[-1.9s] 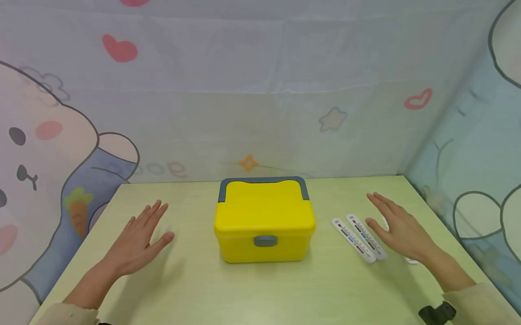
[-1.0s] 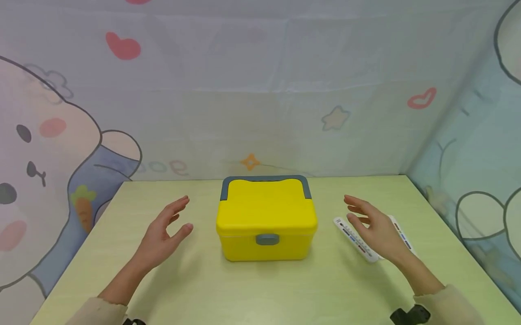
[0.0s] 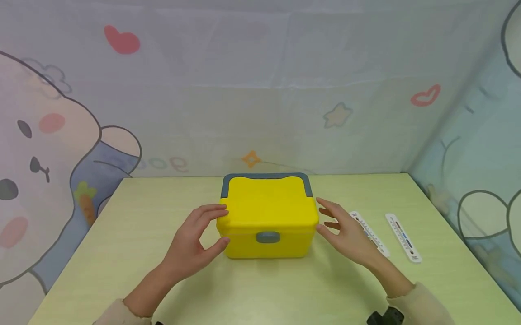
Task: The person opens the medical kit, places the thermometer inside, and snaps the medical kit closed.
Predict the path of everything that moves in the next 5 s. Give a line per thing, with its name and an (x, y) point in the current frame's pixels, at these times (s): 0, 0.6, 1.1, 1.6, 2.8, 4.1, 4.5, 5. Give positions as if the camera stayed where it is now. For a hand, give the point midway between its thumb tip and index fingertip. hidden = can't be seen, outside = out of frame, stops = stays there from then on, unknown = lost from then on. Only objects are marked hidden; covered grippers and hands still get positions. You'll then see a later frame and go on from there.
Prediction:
left hand: (229, 222) (253, 234) (259, 236) (266, 238) (266, 229) stops

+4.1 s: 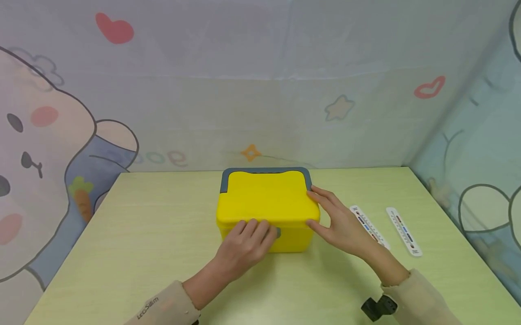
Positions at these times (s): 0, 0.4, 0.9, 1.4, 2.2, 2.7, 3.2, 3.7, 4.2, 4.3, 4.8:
left hand: (267, 224) (265, 225) (265, 226) (266, 233) (267, 240) (267, 239) (260, 240) (240, 217) (226, 207) stops

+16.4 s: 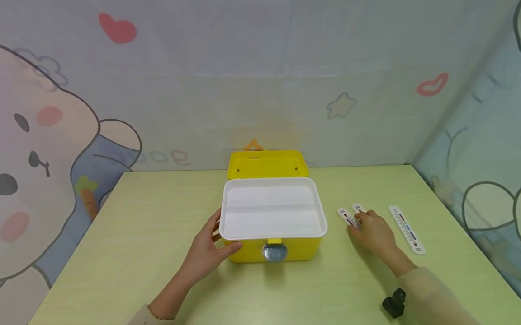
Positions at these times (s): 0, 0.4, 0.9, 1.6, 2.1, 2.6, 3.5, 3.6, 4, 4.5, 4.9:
white flat thermometer: (358, 228) (353, 229) (351, 224) (354, 211) (353, 197) (342, 186) (305, 196) (301, 198) (290, 205) (280, 214) (275, 219)
right hand: (345, 219) (341, 221) (339, 217) (342, 206) (341, 194) (331, 185) (296, 195) (293, 197) (281, 204) (272, 212) (267, 217)

